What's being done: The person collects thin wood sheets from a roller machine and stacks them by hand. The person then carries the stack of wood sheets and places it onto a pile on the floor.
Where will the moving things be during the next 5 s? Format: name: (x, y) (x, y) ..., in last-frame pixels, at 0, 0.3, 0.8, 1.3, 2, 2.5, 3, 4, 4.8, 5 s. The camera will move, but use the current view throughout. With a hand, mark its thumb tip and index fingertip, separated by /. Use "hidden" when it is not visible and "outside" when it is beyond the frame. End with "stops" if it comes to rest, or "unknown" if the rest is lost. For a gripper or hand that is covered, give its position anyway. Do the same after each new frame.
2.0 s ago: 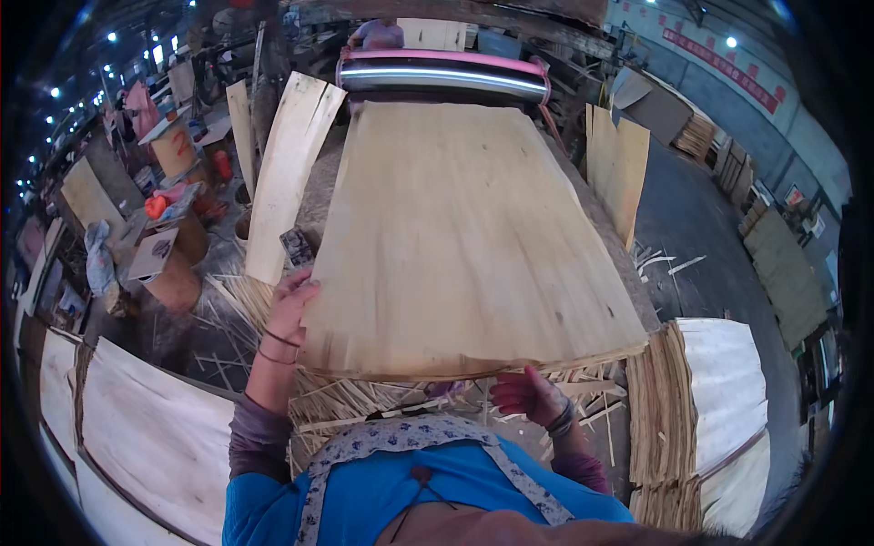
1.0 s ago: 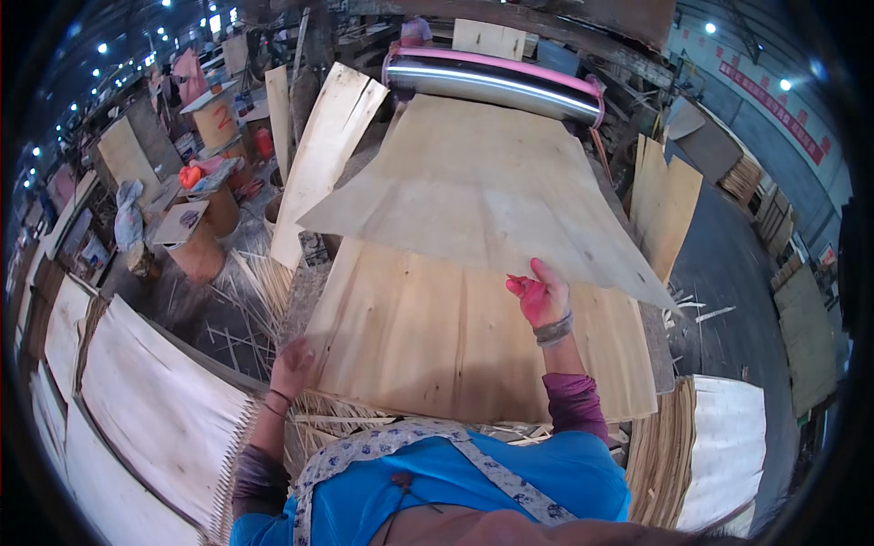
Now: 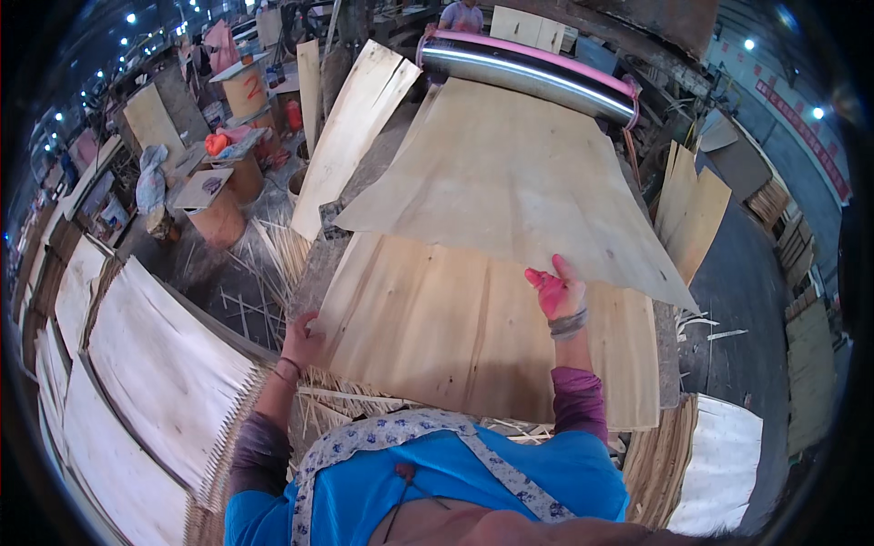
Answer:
thin pale wood veneer sheet: (516, 167) (513, 155) (527, 135) (510, 114) hidden hidden hidden hidden hidden hidden
thin wood veneer sheet with brown streaks: (485, 314) (485, 314) (485, 314) (475, 246) (496, 193) (513, 141) (504, 122) hidden hidden hidden
thin pale wood veneer sheet: hidden hidden hidden hidden (467, 256) (467, 256) (467, 256) (493, 178) (472, 120) (472, 120)
thin wood veneer sheet with white patches: hidden hidden hidden hidden hidden hidden hidden (468, 324) (468, 324) (479, 250)
left hand: (319, 336)/(317, 316) (319, 337)/(316, 317) (313, 333)/(316, 314) (319, 309)/(328, 283) (281, 294)/(300, 289) (295, 330)/(293, 318) (316, 326)/(319, 308) (281, 328)/(287, 317) (314, 334)/(314, 321) (317, 316)/(320, 303)
right hand: (562, 263)/(557, 255) (540, 239)/(536, 233) (518, 218)/(501, 217) (502, 415)/(466, 421) (554, 307)/(548, 299) (543, 181)/(535, 185) (512, 357)/(486, 357) (544, 263)/(543, 253) (509, 338)/(478, 341) (495, 410)/(460, 419)

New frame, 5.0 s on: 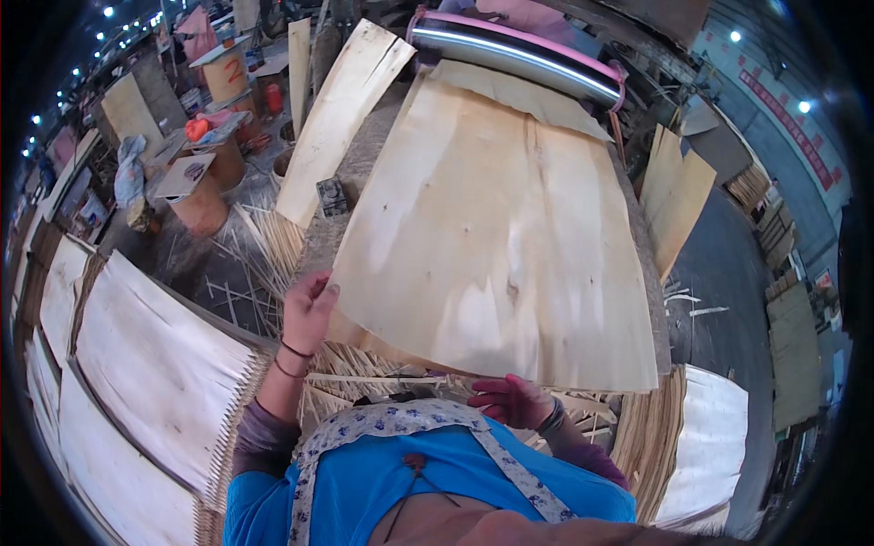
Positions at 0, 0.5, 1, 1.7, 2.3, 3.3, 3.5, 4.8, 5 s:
thin wood veneer sheet with white patches: (492, 218) (496, 192) (510, 140) (526, 93) (526, 93) hidden hidden hidden hidden
thin tan veneer sheet with pale streaks: hidden (494, 219) (494, 219) (494, 219) (499, 194) (514, 131) (516, 121) hidden hidden
thin veneer sheet with gray-stained edge: hidden hidden hidden hidden (474, 241) (474, 241) (474, 241) (511, 164) (509, 157)
left hand: (334, 288)/(336, 275) (303, 283)/(308, 271) (303, 318)/(302, 306) (328, 306)/(324, 279) (310, 286)/(308, 267) (333, 328)/(323, 310) (340, 326)/(337, 313) (321, 314)/(318, 302) (313, 327)/(310, 316)
right hand: (514, 373)/(479, 385) (546, 314)/(534, 308) (538, 206)/(535, 205) (534, 302)/(505, 305) (553, 325)/(540, 318) (550, 188)/(540, 186) (548, 246)/(531, 244) (527, 256)/(504, 266) (538, 237)/(515, 244)

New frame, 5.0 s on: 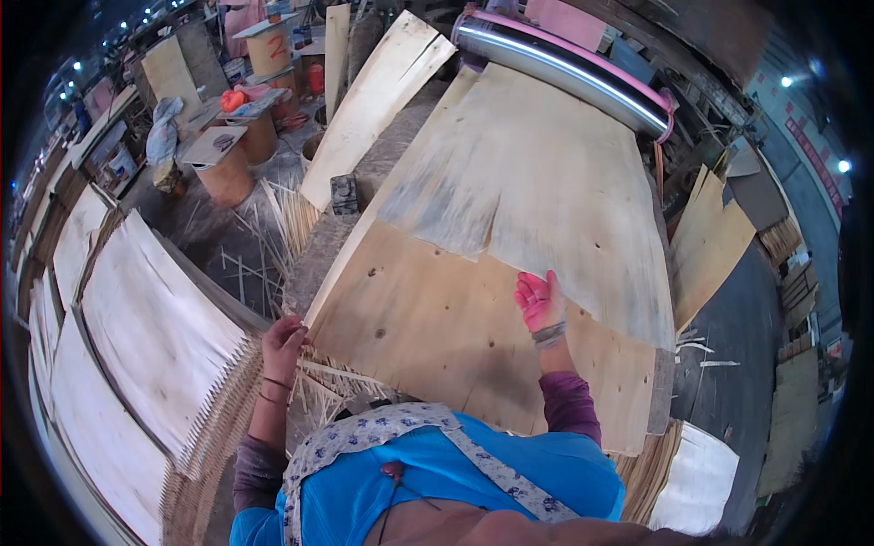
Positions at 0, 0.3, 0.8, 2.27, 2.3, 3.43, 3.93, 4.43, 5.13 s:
thin veneer sheet with gray-stained edge: (533, 184) (536, 183) (524, 202) (557, 213) stops
left hand: (299, 330)/(298, 318) (306, 329)/(304, 316) (326, 314)/(320, 304) (348, 329)/(342, 304) stops
right hand: (555, 273)/(529, 276) (556, 258)/(527, 267) (540, 310)/(512, 314) (532, 324)/(522, 317) (531, 324)/(522, 317) (529, 326)/(518, 320) (529, 326)/(518, 321) stops

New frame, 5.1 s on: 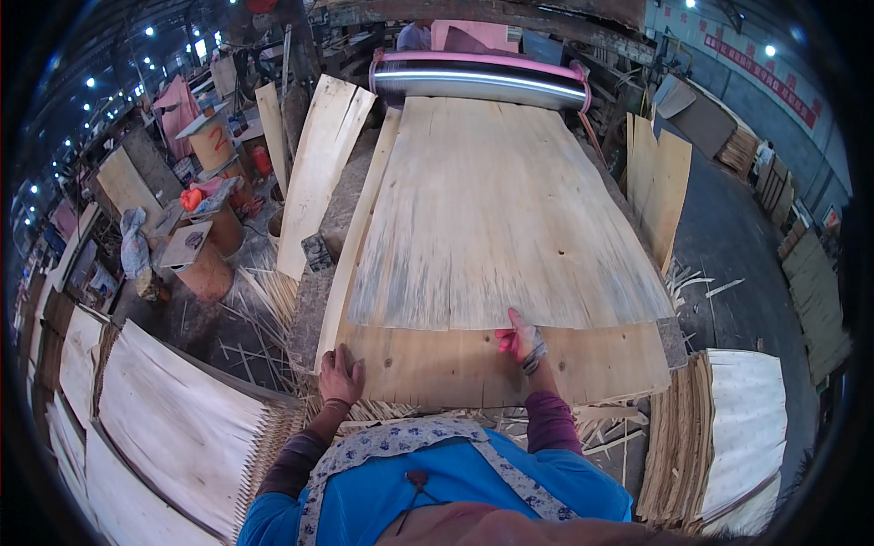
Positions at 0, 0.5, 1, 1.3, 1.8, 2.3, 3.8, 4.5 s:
thin veneer sheet with gray-stained edge: (492, 201) (492, 201) (492, 200) (494, 187) (488, 154) (486, 169) (494, 156) (499, 126)
left hand: (359, 366)/(341, 347) (360, 366)/(341, 347) (360, 365)/(341, 346) (358, 366)/(340, 347) (355, 370)/(338, 349) (346, 364)/(339, 341) (407, 261)/(408, 260) (369, 234)/(361, 220)
right hand: (513, 309)/(504, 316) (513, 309)/(504, 316) (513, 309)/(503, 317) (514, 291)/(508, 294) (497, 218)/(491, 224) (506, 244)/(496, 254) (544, 259)/(539, 264) (476, 227)/(472, 230)

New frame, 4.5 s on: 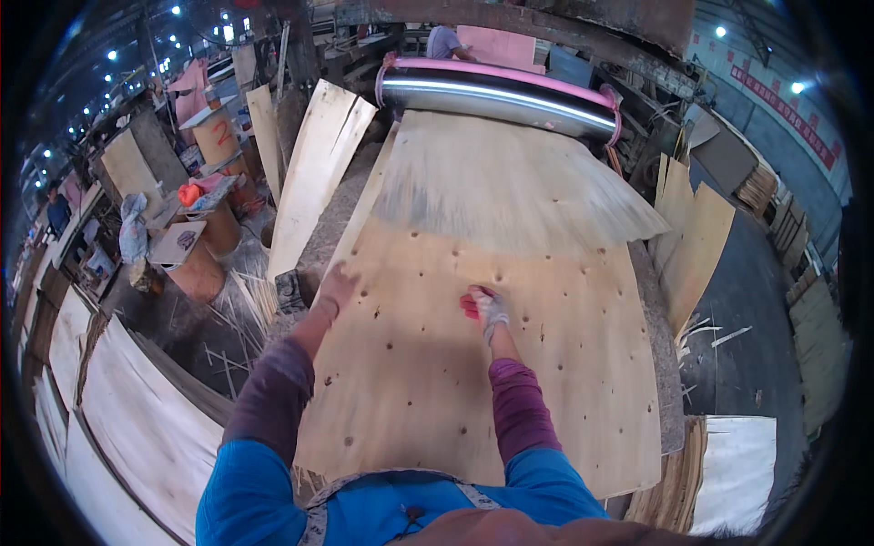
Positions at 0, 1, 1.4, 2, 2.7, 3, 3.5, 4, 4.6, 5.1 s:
thin veneer sheet with gray-stained edge: (508, 180) (475, 144) hidden hidden hidden hidden hidden hidden hidden hidden
thin knotty wood veneer sheet: (478, 328) (478, 328) (444, 356) (450, 310) (449, 210) (388, 232) (388, 232) hidden hidden hidden
thin knotty wood veneer sheet: hidden hidden hidden (400, 431) (400, 431) (400, 431) (400, 431) (426, 426) (489, 222) (418, 247)
left hand: (347, 282)/(339, 264) (313, 420)/(305, 395) (295, 412)/(297, 384) (288, 420)/(286, 398) (299, 442)/(290, 422) (306, 442)/(293, 420) (292, 417)/(288, 403) (278, 422)/(277, 415) (290, 432)/(285, 419) (306, 433)/(294, 416)
right hand: (471, 284)/(467, 286) (463, 473)/(449, 475) (488, 500)/(456, 505) (496, 415)/(488, 424) (477, 298)/(469, 303) (472, 364)/(463, 359) (454, 492)/(431, 500) (488, 479)/(471, 482) (494, 286)/(492, 296) (455, 428)/(441, 428)

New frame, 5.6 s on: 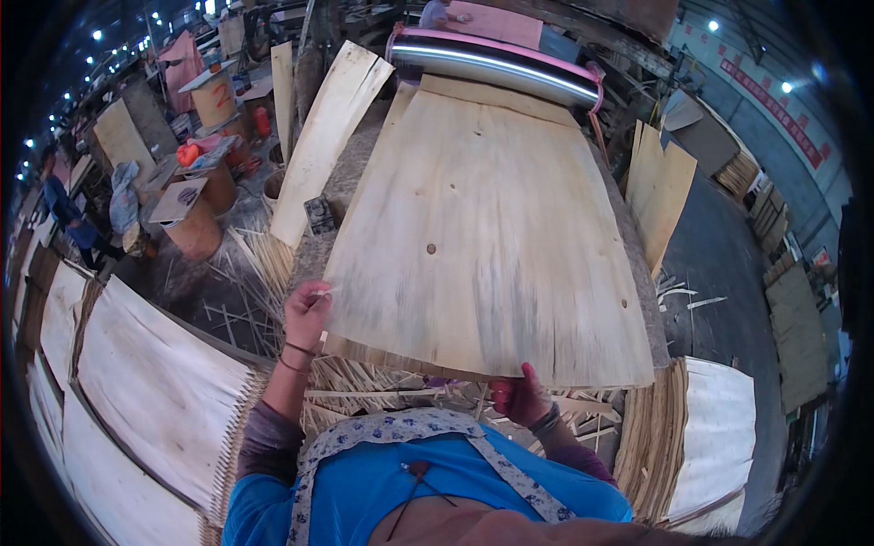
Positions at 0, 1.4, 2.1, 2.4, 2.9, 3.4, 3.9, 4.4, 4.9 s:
thin gray-streaked veneer sheet: (485, 225) (493, 98) (493, 98) hidden hidden hidden hidden hidden hidden
thin gray-streaked veneer sheet: hidden (483, 241) (479, 226) (490, 190) (501, 140) (501, 98) (501, 98) hidden hidden
thin gray-streaked veneer sheet: hidden hidden hidden (485, 236) (485, 236) (485, 236) (485, 217) (490, 167) (492, 134)
left hand: (328, 299)/(327, 289) (338, 328)/(332, 315) (313, 330)/(311, 323) (330, 328)/(327, 317) (328, 342)/(322, 332) (340, 313)/(332, 307) (321, 313)/(317, 303) (338, 296)/(334, 285) (344, 333)/(337, 322)
right hand: (520, 366)/(494, 379) (503, 323)/(485, 331) (519, 371)/(503, 381) (522, 290)/(516, 303) (503, 213)/(495, 215) (505, 364)/(481, 380) (525, 362)/(508, 378) (522, 262)/(515, 263) (492, 244)/(477, 246)

